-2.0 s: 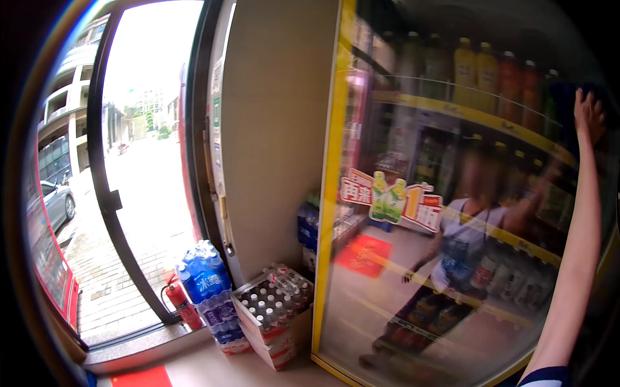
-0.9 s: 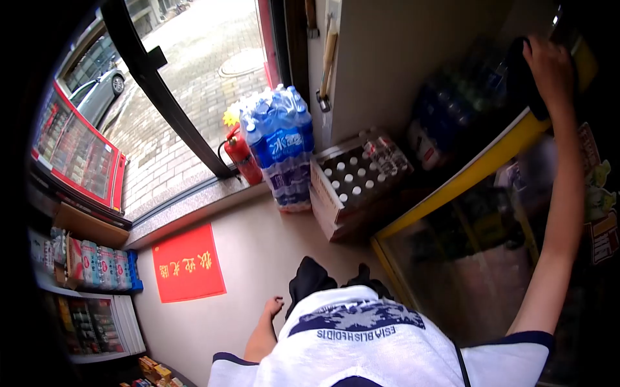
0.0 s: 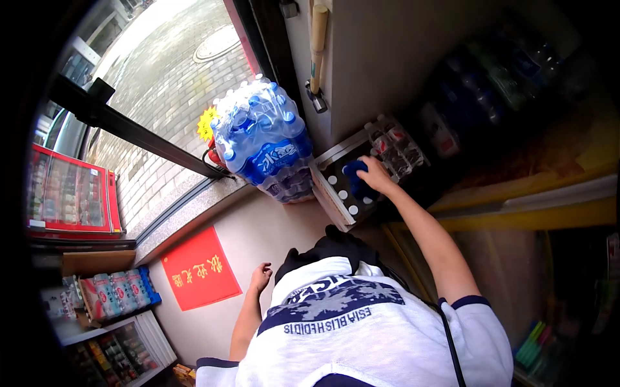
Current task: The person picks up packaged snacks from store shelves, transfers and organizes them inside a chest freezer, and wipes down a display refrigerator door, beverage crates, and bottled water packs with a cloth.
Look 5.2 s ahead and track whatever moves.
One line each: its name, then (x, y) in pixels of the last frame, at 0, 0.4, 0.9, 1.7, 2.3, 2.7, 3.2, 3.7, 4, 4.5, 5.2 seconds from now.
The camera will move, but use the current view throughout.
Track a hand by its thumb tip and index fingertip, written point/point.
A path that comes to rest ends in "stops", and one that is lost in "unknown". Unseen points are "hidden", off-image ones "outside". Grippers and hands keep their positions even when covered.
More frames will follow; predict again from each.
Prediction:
dark blue cloth: (356, 176) (357, 182) (342, 168) (372, 149) (399, 165) (409, 124) (410, 148) (412, 177) (373, 173) (367, 180) (358, 198)
left hand: (270, 271)/(269, 264) (279, 267)/(277, 259) (271, 255)/(270, 248) (274, 257)/(274, 251) (274, 270)/(274, 264) (275, 257)/(274, 250) (273, 270)/(273, 265) (279, 247)/(279, 240) (275, 252)/(274, 246) stops
right hand: (358, 173)/(359, 163) (370, 198)/(354, 187) (355, 175)/(342, 163) (380, 150)/(371, 139) (405, 185)/(399, 177) (405, 128)/(401, 118) (415, 164)/(406, 151) (417, 164)/(419, 157) (374, 188)/(364, 176) (366, 195)/(357, 193) (368, 207)/(360, 206)

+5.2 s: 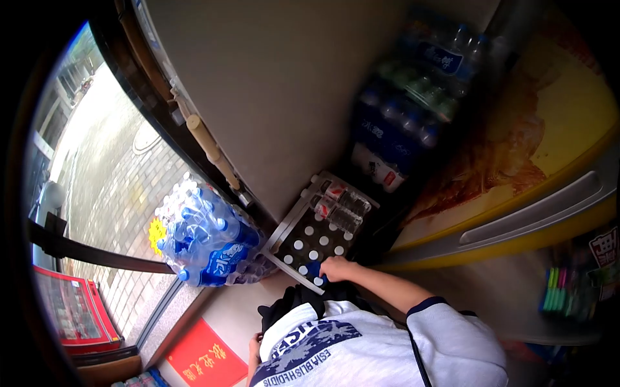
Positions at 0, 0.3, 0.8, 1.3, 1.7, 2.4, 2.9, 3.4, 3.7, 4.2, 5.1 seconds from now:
dark blue cloth: (318, 269) (302, 224) (313, 239) stops
clear plastic carton of green-netted eggs: (419, 89) (419, 89) (419, 89) (419, 89) (412, 85) (398, 133) (300, 269) (298, 280) (306, 271) (417, 119) (419, 86)
left hand: (265, 336)/(263, 331) (264, 338)/(263, 332) (267, 335)/(264, 330) (262, 333)/(260, 326) (263, 335)/(261, 330) (261, 289)/(259, 276) (261, 337)/(224, 279) (282, 359)/(218, 302) (288, 347)/(228, 287) (280, 317)/(268, 296) (264, 319)/(257, 307)
right hand: (330, 275)/(322, 277) (314, 245)/(303, 239) (436, 118)/(456, 127) (446, 91)/(445, 98) (449, 88)/(443, 92) (467, 171)/(450, 148) (383, 235)/(354, 209) (374, 237)/(341, 211) (383, 232)/(354, 208) (458, 153)/(452, 140) (452, 91)/(449, 99)

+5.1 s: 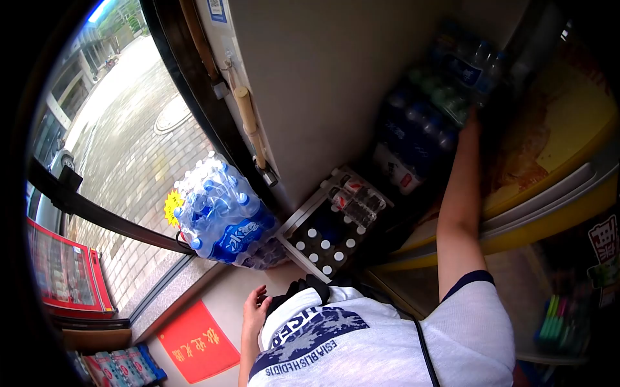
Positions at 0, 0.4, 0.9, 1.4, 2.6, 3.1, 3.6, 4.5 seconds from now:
dark blue cloth: (327, 226) (327, 226) (329, 225) (325, 230) (412, 184) (416, 157) (381, 168) (296, 241)
left hand: (269, 299)/(264, 286) (272, 302)/(266, 290) (272, 310)/(266, 301) (269, 314)/(265, 305) (266, 320)/(262, 313) (269, 315)/(264, 308) (266, 336)/(262, 331) (271, 337)/(268, 333)
right hand: (470, 102)/(467, 109) (449, 127)/(465, 125) (330, 250)/(326, 225) (329, 240)/(332, 235) (413, 184)/(416, 175) (425, 162)/(438, 145) (387, 162)/(398, 153) (312, 256)/(294, 252)

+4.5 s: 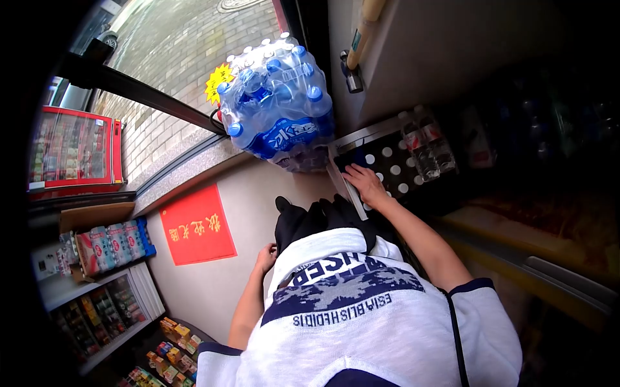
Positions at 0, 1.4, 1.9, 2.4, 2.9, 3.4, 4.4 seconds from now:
dark blue cloth: (353, 163) (392, 186) (324, 115) (266, 127) (264, 167) (190, 93) (231, 115)
left hand: (277, 251)/(276, 245) (281, 245)/(279, 238) (234, 149)/(221, 136) (247, 142)/(234, 112) (231, 149)/(218, 122) (199, 97)/(188, 78) (232, 129)/(221, 114)
right hand: (360, 186)/(344, 174) (401, 210)/(391, 191) (342, 132)/(330, 95) (279, 141)/(262, 121) (275, 176)/(269, 157) (226, 131)/(228, 109) (236, 135)/(240, 111)

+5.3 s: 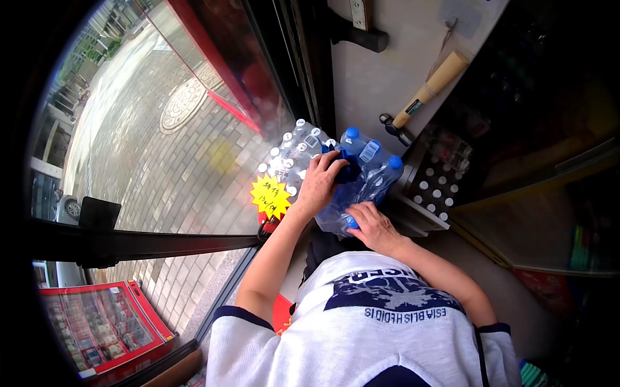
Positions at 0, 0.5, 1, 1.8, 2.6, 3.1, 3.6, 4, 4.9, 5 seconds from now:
dark blue cloth: (343, 165) (297, 130) (314, 157) (302, 137) (289, 184) (304, 237) (300, 214) (288, 224) (385, 165) (389, 176)
left hand: (336, 184)/(347, 163) (294, 136)/(284, 121) (307, 169)/(315, 154) (298, 147)/(303, 133) (285, 204)/(290, 185) (299, 247)/(300, 235) (303, 214)/(293, 210) (285, 229)/(282, 217) (362, 193)/(357, 164) (362, 194)/(356, 165)
right hand: (353, 232)/(351, 211) (352, 232)/(349, 211) (352, 230)/(349, 209) (351, 230)/(349, 209) (351, 231)/(349, 210) (350, 230)/(347, 210) (349, 230)/(347, 210) (343, 239)/(345, 205) (386, 180)/(375, 163) (391, 191)/(380, 176)

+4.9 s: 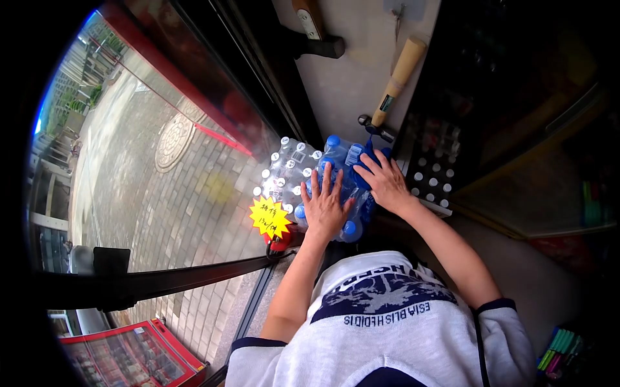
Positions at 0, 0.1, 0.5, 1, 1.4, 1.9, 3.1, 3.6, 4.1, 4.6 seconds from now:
dark blue cloth: (369, 166) (376, 176) (392, 207) (371, 219) (376, 208) (295, 201) (321, 223) (323, 229) (280, 237) (302, 193)
right hand: (374, 180)/(360, 166) (381, 191)/(367, 178) (397, 207)/(399, 193) (377, 233)/(364, 219) (379, 206)/(369, 185) (312, 205)/(300, 206) (345, 249)/(328, 227) (333, 224)/(315, 198) (332, 225)/(325, 205) (334, 218)/(327, 205)

